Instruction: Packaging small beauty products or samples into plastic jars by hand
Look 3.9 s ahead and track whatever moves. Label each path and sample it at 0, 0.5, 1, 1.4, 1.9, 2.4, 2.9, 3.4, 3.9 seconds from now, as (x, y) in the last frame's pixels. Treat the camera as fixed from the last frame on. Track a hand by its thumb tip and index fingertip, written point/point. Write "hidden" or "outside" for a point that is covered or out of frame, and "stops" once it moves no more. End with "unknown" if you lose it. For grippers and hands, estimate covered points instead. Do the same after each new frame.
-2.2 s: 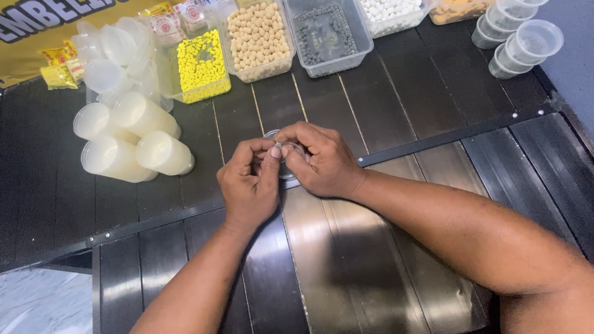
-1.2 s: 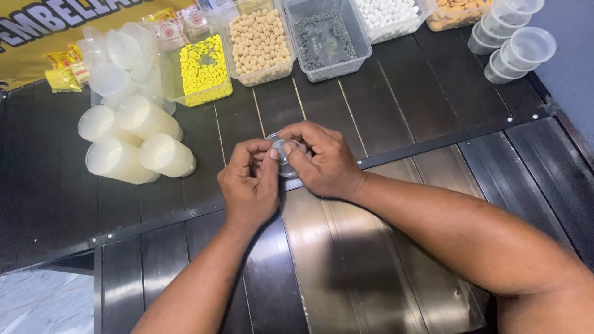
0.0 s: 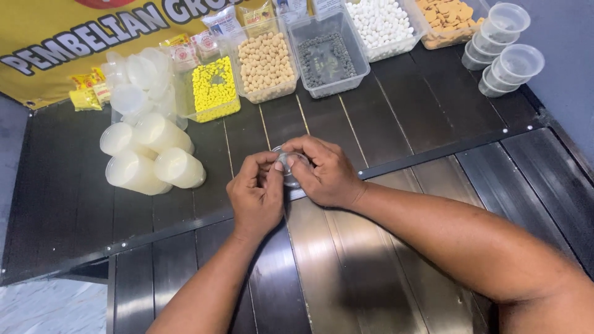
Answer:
left hand: (275, 163)/(278, 159) (274, 160)/(275, 153) (274, 161)/(274, 155) (275, 160)/(276, 158) (274, 160)/(275, 157) (271, 159)/(271, 156) (263, 160)/(256, 152) (272, 165)/(268, 152) (277, 162)/(271, 149)
right hand: (293, 153)/(284, 150) (291, 158)/(284, 155) (293, 157)/(285, 152) (292, 156)/(285, 152) (292, 155)/(286, 150) (295, 152)/(288, 147) (298, 144)/(294, 137) (293, 153)/(288, 146) (288, 157)/(288, 147)

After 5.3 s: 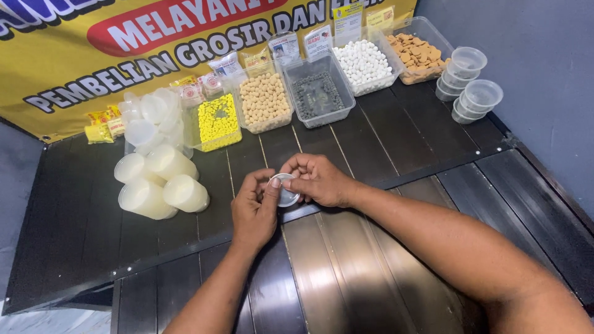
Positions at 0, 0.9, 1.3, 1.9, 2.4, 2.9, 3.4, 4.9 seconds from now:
small clear plastic jar with lid: (285, 190) (283, 187) (283, 185) (282, 187) (285, 189) (284, 188) (285, 190) (489, 85)
left hand: (275, 180)/(276, 175) (273, 180)/(272, 177) (271, 180)/(271, 176) (272, 179)/(272, 176) (274, 179)/(273, 178) (275, 179)/(274, 175) (274, 186)/(274, 176) (450, 124)/(446, 114)
right hand: (284, 184)/(283, 175) (284, 183)/(282, 173) (283, 183)/(282, 174) (285, 182)/(283, 173) (285, 183)/(282, 174) (285, 181)/(282, 174) (289, 187)/(288, 166) (475, 100)/(496, 83)

